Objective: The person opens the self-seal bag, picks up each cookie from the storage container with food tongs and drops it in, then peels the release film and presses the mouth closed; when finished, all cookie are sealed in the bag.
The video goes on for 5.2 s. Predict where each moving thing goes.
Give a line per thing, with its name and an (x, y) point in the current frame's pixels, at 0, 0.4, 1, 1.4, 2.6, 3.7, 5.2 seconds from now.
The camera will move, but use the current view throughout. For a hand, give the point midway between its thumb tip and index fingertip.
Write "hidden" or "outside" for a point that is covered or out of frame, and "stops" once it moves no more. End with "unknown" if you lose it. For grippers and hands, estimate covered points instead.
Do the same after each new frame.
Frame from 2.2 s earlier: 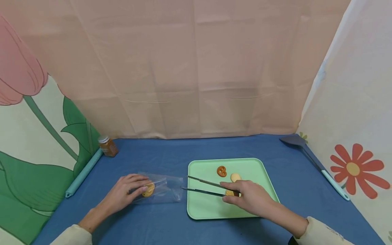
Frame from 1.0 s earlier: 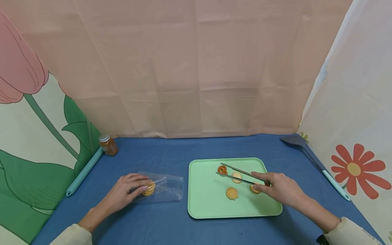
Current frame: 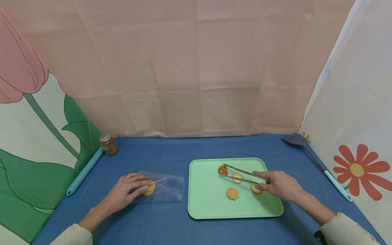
metal food tongs: (245, 176) (245, 176) (245, 177) (244, 177) (225, 183) (207, 187) (178, 192)
brown pretzel-shaped cookie: (223, 171) (223, 171) (222, 170) (220, 171) (201, 178) (182, 185) (156, 194)
right hand: (251, 180) (251, 180) (251, 180) (249, 181) (233, 187) (214, 190) (186, 193)

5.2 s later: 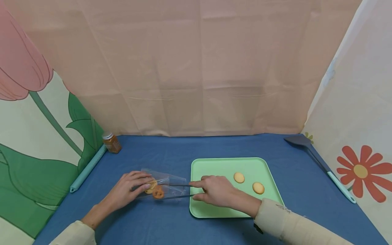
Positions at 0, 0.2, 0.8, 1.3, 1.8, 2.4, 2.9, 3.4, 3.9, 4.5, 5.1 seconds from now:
metal food tongs: (180, 191) (176, 190) (171, 189) (167, 189) (169, 190) (172, 189) (199, 187) (231, 182) (255, 184) (263, 185) (263, 185)
brown pretzel-shaped cookie: (158, 193) (154, 192) (149, 191) stops
right hand: (188, 192) (184, 191) (177, 191) (172, 191) (174, 191) (178, 190) (206, 188) (240, 188) (263, 190) (270, 192) (269, 192)

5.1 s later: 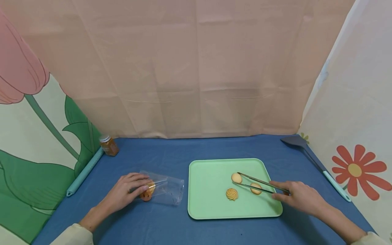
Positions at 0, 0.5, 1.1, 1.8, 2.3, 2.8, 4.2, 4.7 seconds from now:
metal food tongs: (260, 185) (259, 184) (242, 183) (213, 190) (202, 192) (191, 192) (175, 189) (170, 188)
round pale cookie: (236, 178) (235, 177) (218, 177) (187, 188) (177, 192) (167, 193) (153, 190) (148, 189)
right hand: (266, 192) (265, 190) (250, 188) (221, 193) (208, 194) (197, 194) (183, 190) (176, 189)

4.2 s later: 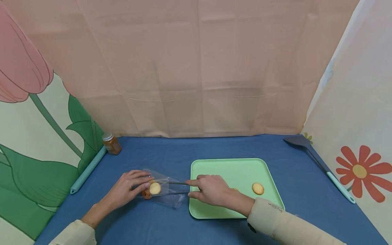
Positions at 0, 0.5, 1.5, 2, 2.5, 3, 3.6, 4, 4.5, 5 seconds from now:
metal food tongs: (176, 189) (172, 187) (181, 188) (220, 186) (252, 194) (260, 200) (260, 200) (260, 200) (258, 198) (247, 194)
ridged shell-shaped cookie: (233, 194) (233, 194) (233, 194) (233, 194) (233, 194) (233, 194) (233, 194) (234, 194) (232, 193) (221, 190)
right hand: (184, 190) (177, 189) (192, 190) (229, 190) (259, 198) (268, 205) (268, 206) (268, 205) (265, 203) (256, 199)

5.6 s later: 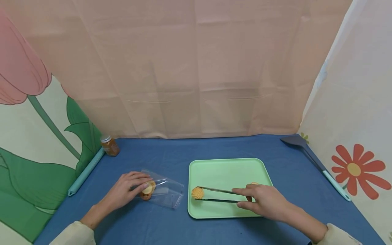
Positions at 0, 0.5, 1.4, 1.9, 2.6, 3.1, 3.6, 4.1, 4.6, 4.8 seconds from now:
metal food tongs: (223, 195) (210, 194) (194, 191) (184, 183) (176, 181) (175, 180) (176, 182) (191, 186) (215, 186) (224, 187)
ridged shell-shaped cookie: (197, 193) (184, 193) (170, 191) (164, 183) (156, 180) stops
right hand: (232, 199) (218, 197) (200, 193) (192, 185) (181, 183) (180, 182) (182, 183) (199, 188) (223, 190) (232, 191)

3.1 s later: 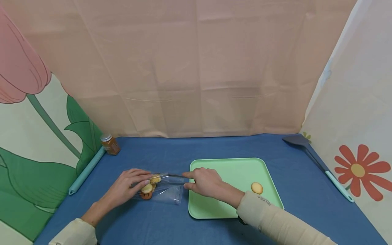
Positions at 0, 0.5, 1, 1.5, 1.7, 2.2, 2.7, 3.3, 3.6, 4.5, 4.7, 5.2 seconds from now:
metal food tongs: (175, 180) (177, 182) (191, 186) (216, 186) (225, 188) (242, 191) (260, 193) (277, 197) (284, 199) (286, 199) (285, 198) (276, 195)
round pale cookie: (257, 188) (257, 188) (257, 188) (257, 188) (257, 188) (257, 188) (257, 188) (257, 188) (257, 188) (257, 188) (257, 188) (248, 185)
right hand: (180, 182) (183, 183) (200, 189) (224, 190) (233, 192) (252, 197) (267, 200) (284, 205) (291, 206) (293, 207) (293, 206) (284, 202)

